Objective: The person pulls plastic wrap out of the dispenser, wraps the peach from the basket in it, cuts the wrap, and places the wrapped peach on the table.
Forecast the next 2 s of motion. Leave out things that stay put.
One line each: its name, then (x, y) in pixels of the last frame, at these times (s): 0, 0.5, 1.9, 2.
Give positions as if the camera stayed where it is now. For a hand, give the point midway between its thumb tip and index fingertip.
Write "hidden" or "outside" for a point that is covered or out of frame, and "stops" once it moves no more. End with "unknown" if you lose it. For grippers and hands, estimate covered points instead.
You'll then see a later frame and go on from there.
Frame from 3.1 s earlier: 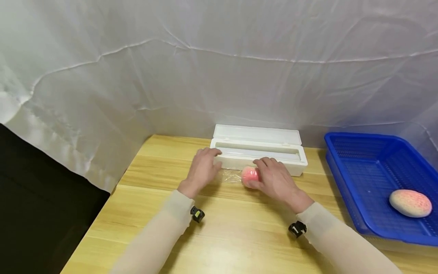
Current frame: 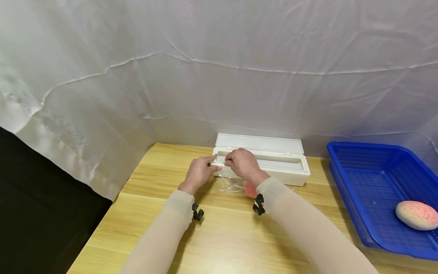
right hand: (226, 163) (228, 163) (247, 165) (249, 165)

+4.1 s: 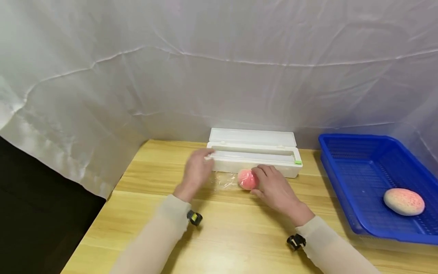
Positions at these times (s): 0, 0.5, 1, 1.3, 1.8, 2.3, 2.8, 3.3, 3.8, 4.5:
pink and cream peach: hidden (248, 181) (251, 194) (250, 200) (246, 197) (242, 195) (242, 196) (242, 196) (242, 196) (242, 202)
clear plastic wrap sheet: hidden (244, 181) (247, 195) (253, 205) (246, 198) (225, 195) (225, 195) (225, 195) (224, 196) (231, 209)

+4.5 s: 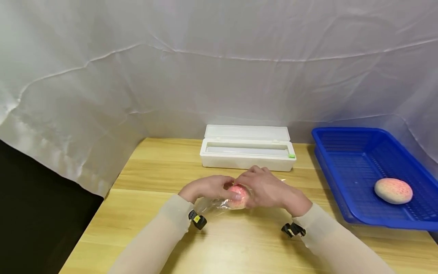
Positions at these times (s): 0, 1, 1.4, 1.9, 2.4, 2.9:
pink and cream peach: (237, 196) (225, 188) (227, 196) (227, 198) (226, 199) (228, 182)
clear plastic wrap sheet: (227, 203) (238, 179) (243, 187) (245, 185) (243, 189) (237, 172)
left hand: (241, 190) (230, 185) (233, 192) (233, 194) (234, 193) (231, 176)
right hand: (240, 195) (281, 165) (268, 176) (270, 165) (260, 169) (272, 157)

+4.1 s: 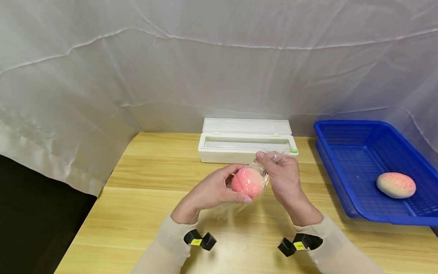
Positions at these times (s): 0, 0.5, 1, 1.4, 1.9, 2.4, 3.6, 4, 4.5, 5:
pink and cream peach: (248, 183) (249, 187) (249, 190) (253, 179) (246, 181) (242, 176) stops
clear plastic wrap sheet: (257, 175) (255, 180) (252, 186) (256, 176) (255, 172) (254, 166) (252, 155) (249, 157) (247, 156) (243, 157)
left hand: (252, 185) (251, 189) (249, 192) (249, 180) (254, 178) (248, 175) (243, 157) (240, 159) (237, 155) (234, 155)
right hand: (258, 157) (253, 162) (252, 166) (263, 162) (252, 181) (249, 177) (248, 162) (248, 166) (243, 163) (248, 160)

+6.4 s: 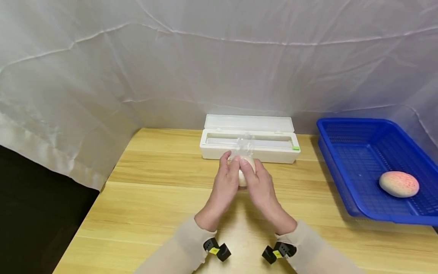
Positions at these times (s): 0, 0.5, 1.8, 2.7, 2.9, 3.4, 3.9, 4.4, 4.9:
pink and cream peach: (244, 171) (245, 169) (241, 173) (248, 165) (248, 165) (249, 159) (250, 161) (243, 168) (247, 176)
clear plastic wrap sheet: (244, 154) (245, 156) (243, 152) (250, 150) (250, 150) (249, 142) (251, 143) (252, 152) (256, 156)
left hand: (236, 152) (237, 155) (229, 149) (241, 154) (240, 153) (230, 147) (238, 152) (249, 168) (255, 176)
right hand: (245, 160) (243, 167) (245, 160) (256, 156) (255, 156) (261, 150) (262, 154) (265, 148) (274, 142)

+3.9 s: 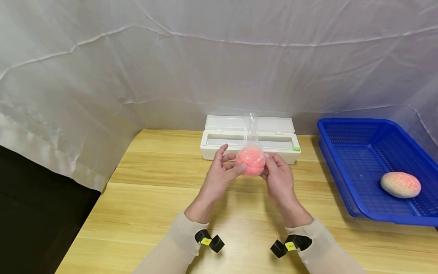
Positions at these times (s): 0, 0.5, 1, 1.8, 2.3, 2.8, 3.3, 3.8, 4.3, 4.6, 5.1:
pink and cream peach: (250, 161) (243, 169) (248, 177) (238, 171) (239, 172) (240, 171) (245, 174) (244, 175) (246, 176) (247, 174) (250, 177)
clear plastic wrap sheet: (251, 144) (252, 152) (256, 156) (251, 158) (250, 161) (251, 159) (259, 160) (256, 159) (259, 162) (258, 159) (261, 165)
left hand: (238, 153) (249, 169) (255, 177) (243, 172) (243, 170) (244, 171) (251, 172) (250, 170) (254, 174) (252, 171) (254, 175)
right hand: (263, 155) (266, 149) (274, 142) (262, 160) (264, 158) (271, 139) (275, 139) (265, 144) (263, 145) (268, 145) (266, 152)

